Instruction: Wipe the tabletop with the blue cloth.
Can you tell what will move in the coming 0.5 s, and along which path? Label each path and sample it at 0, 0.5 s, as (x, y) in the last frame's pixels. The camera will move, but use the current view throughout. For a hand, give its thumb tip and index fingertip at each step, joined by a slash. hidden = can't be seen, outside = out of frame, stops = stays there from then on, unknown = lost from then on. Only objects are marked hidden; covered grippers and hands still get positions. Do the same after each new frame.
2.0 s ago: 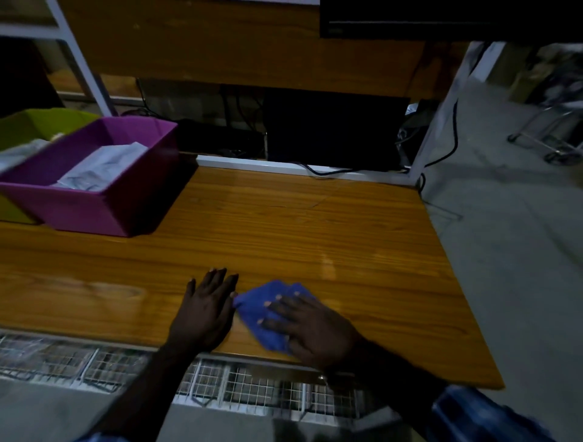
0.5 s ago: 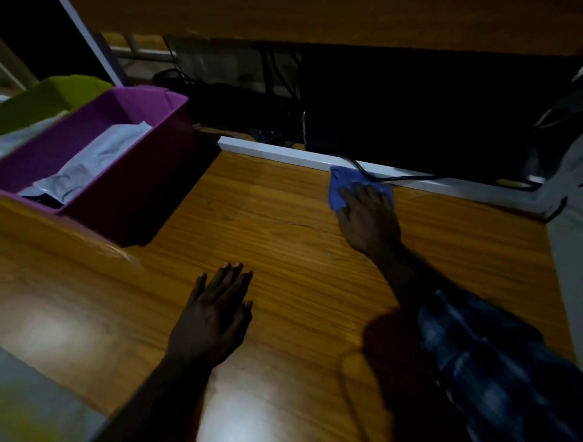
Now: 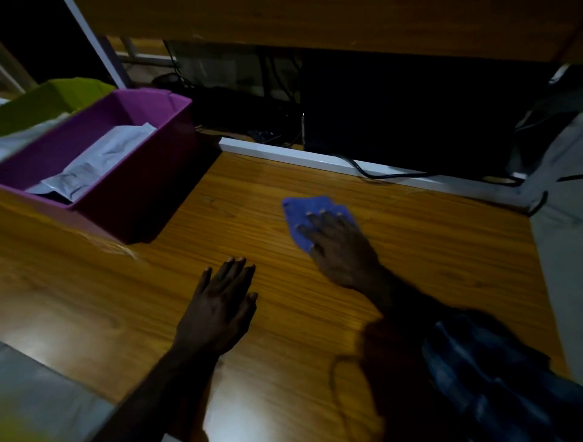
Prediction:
blue cloth: (315, 234) (263, 303)

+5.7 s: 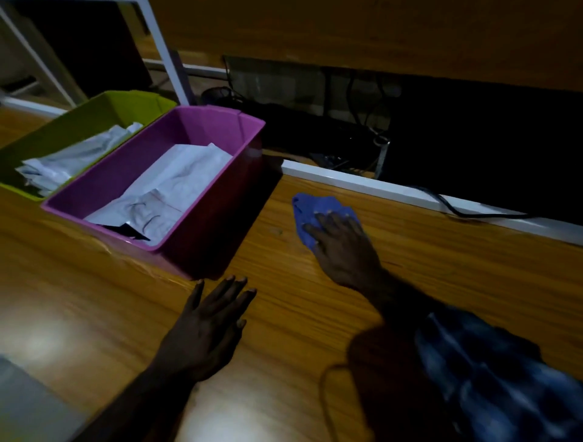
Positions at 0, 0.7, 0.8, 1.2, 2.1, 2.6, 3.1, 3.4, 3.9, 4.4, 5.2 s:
blue cloth: hidden hidden hidden (264, 292) (166, 405) (242, 275) (282, 190) (253, 238) (203, 303) (155, 360) (157, 391)

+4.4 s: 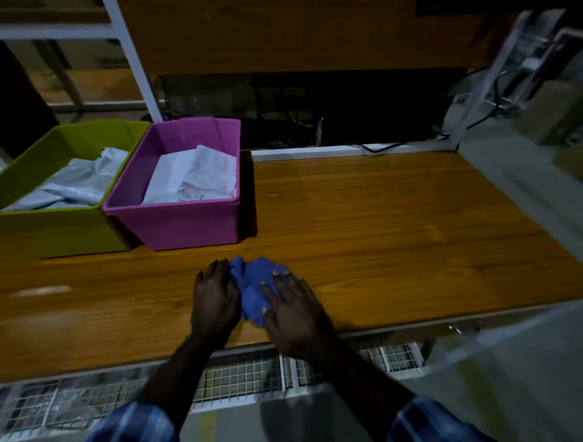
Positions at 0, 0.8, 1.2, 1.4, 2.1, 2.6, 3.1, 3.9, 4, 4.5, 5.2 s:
blue cloth: (257, 284) (273, 297) (318, 310) (383, 348) outside outside outside outside outside outside outside
left hand: (229, 281)/(233, 274) (236, 278)/(244, 270) (273, 297)/(280, 280) (348, 346)/(359, 316) outside outside outside outside outside outside outside
right hand: (268, 306)/(268, 283) (290, 317)/(285, 297) (345, 344)/(348, 318) (406, 399)/(414, 368) outside outside outside outside outside outside outside

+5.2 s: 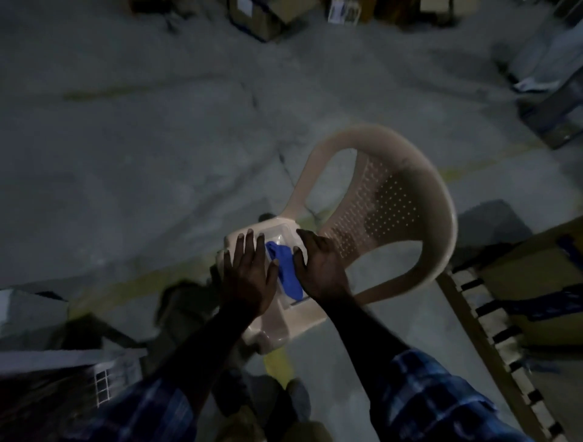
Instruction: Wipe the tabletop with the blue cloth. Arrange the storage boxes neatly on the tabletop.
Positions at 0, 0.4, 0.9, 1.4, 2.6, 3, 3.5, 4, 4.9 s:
left hand: (272, 263)/(259, 243) (267, 305)/(232, 267) outside unknown
right hand: (298, 248)/(299, 233) (304, 273)/(295, 243) outside unknown

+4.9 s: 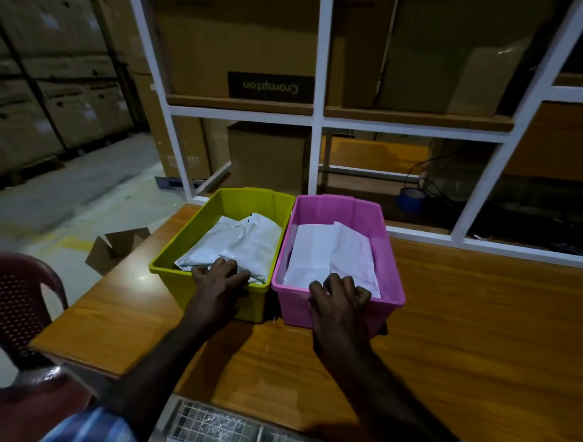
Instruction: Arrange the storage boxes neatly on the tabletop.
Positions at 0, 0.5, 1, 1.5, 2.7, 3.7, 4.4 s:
pink plastic storage box: (335, 260) (266, 240) (247, 232) (241, 231) (242, 230) (234, 226) (241, 232)
green plastic storage box: (228, 251) (163, 225) (149, 216) stops
left hand: (232, 300)/(242, 286) (175, 269)/(182, 257) (168, 259)/(166, 247) (171, 254)/(166, 243) (172, 252)/(171, 244) (176, 258)/(188, 242) (170, 259)/(184, 243)
right hand: (318, 310)/(313, 293) (254, 285)/(247, 265) (237, 274)/(229, 255) (230, 270)/(224, 251) (230, 274)/(222, 253) (233, 237)/(254, 221) (270, 226)/(294, 220)

